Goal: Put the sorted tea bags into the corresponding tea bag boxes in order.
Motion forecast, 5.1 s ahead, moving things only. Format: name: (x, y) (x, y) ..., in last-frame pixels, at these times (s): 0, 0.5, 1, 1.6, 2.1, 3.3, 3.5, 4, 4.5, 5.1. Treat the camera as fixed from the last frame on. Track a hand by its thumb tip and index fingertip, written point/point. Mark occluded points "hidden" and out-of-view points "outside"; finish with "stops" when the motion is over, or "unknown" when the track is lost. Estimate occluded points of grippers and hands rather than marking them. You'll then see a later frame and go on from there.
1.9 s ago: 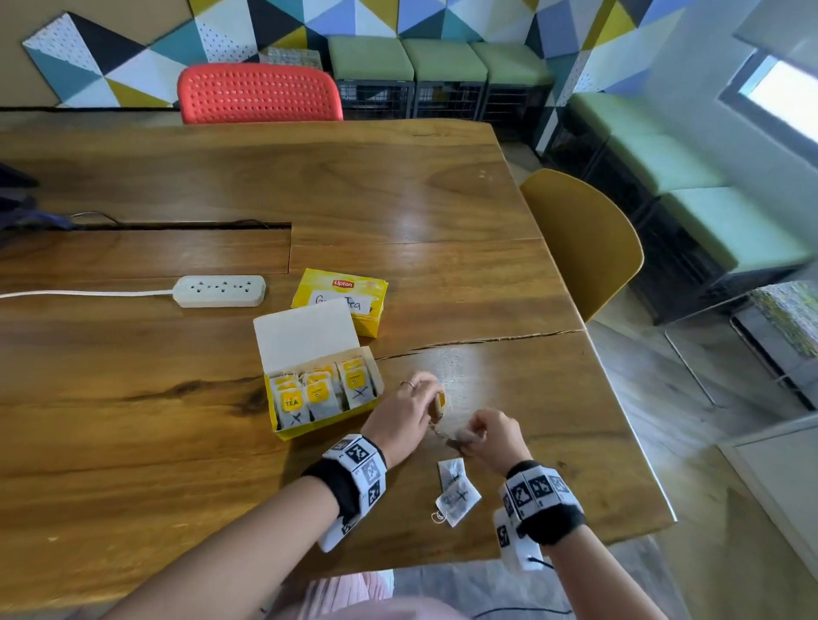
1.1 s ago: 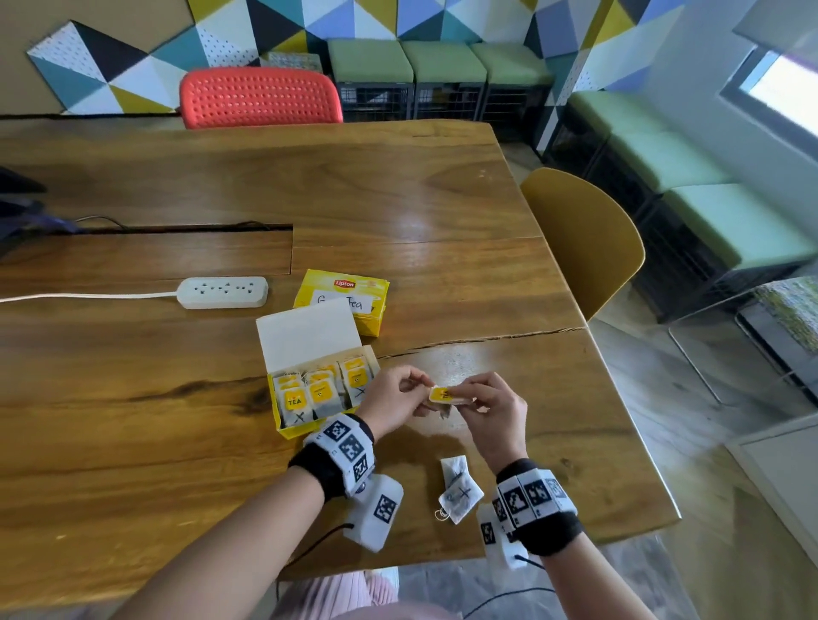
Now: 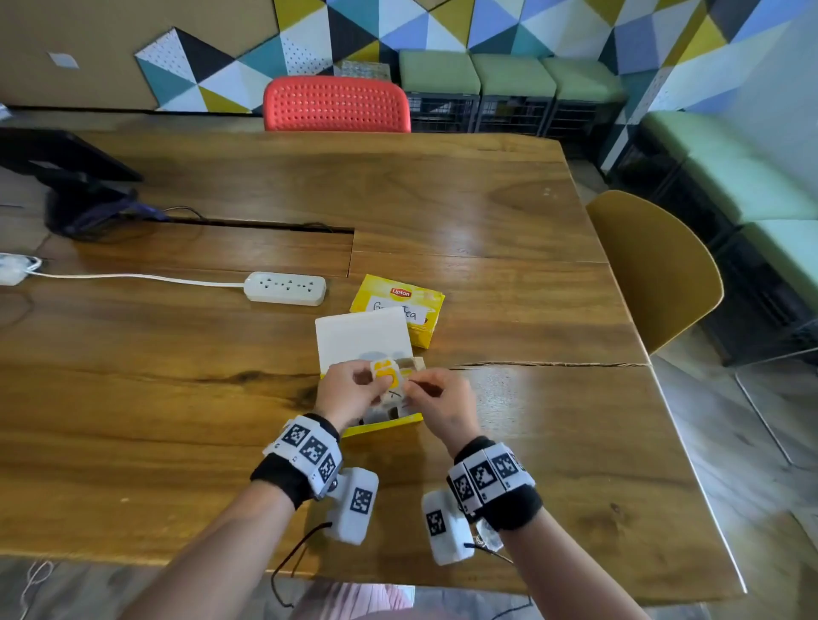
white tea bag with yellow tag: (495, 497) (495, 497) (495, 497) (495, 497) (499, 506) (462, 439) (449, 432) (442, 441) (439, 426) (423, 416)
white tea bag with yellow tag: (498, 526) (498, 526) (498, 526) (498, 526) (493, 525) (488, 443) (483, 435) (484, 421) (486, 424) (452, 423)
left hand: (391, 377)/(387, 374) (390, 389)/(392, 366) (399, 396)/(397, 374) (424, 423)/(432, 406) (461, 480)/(469, 469) (463, 441)/(468, 420) (443, 428)/(451, 421) (445, 425)/(441, 435) (436, 414)/(441, 410) (440, 428)/(438, 406)
right hand: (403, 384)/(403, 383) (410, 398)/(427, 377) (420, 384)/(424, 380) (471, 419)/(472, 416) (492, 524)/(494, 500) (479, 435)/(486, 425) (485, 428)/(482, 427) (478, 424)/(474, 419) (487, 401)/(467, 413) (446, 429)/(456, 414)

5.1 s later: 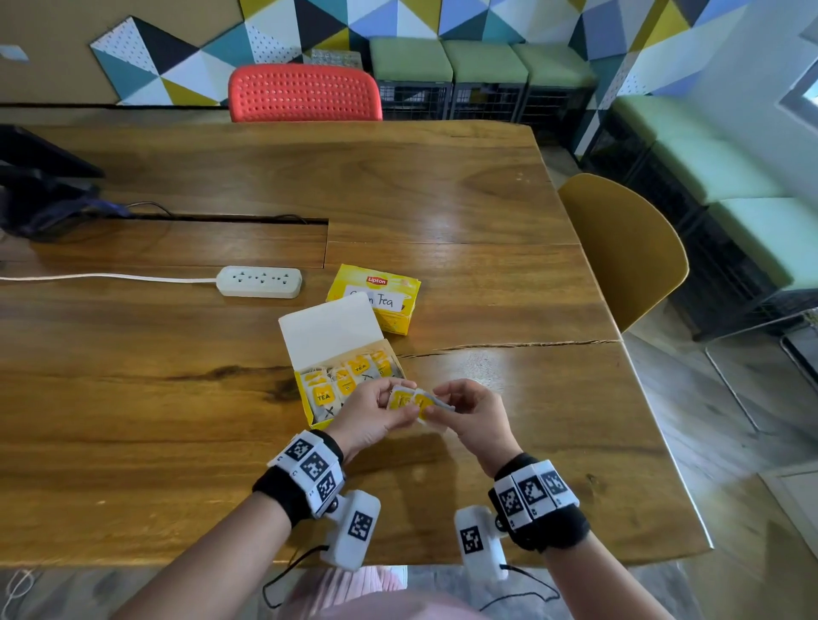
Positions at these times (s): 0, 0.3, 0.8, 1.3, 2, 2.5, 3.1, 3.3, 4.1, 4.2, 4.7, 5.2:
yellow Lipton box labeled Black Tea: (346, 376) (346, 376) (346, 376) (346, 376) (346, 376) (346, 376) (350, 379) (355, 382) (353, 396) stops
white tea bag with yellow tag: (401, 400) (387, 394) (327, 365) (339, 382) hidden hidden hidden hidden hidden hidden hidden hidden
white tea bag with yellow tag: (431, 405) (413, 412) (336, 383) (359, 378) (358, 375) hidden hidden hidden hidden hidden hidden hidden
left hand: (419, 411)/(416, 390) (403, 404)/(399, 384) (335, 371)/(316, 350) (344, 403)/(343, 376) (351, 394)/(350, 371) (351, 390)/(352, 368) (306, 350)/(272, 322) (310, 352)/(302, 327) (337, 419)/(335, 387) (337, 418)/(341, 390) (351, 428)/(363, 409) (350, 415)/(352, 401)
right hand: (425, 411)/(435, 396) (409, 403)/(415, 394) (341, 376)/(343, 382) (371, 370)/(361, 363) (364, 378)/(360, 379) (374, 401)/(374, 395) (364, 395)/(359, 371) (400, 360)/(401, 335) (388, 392)/(388, 371) (386, 397)/(385, 385) (374, 428)/(366, 406) (365, 417)/(371, 405)

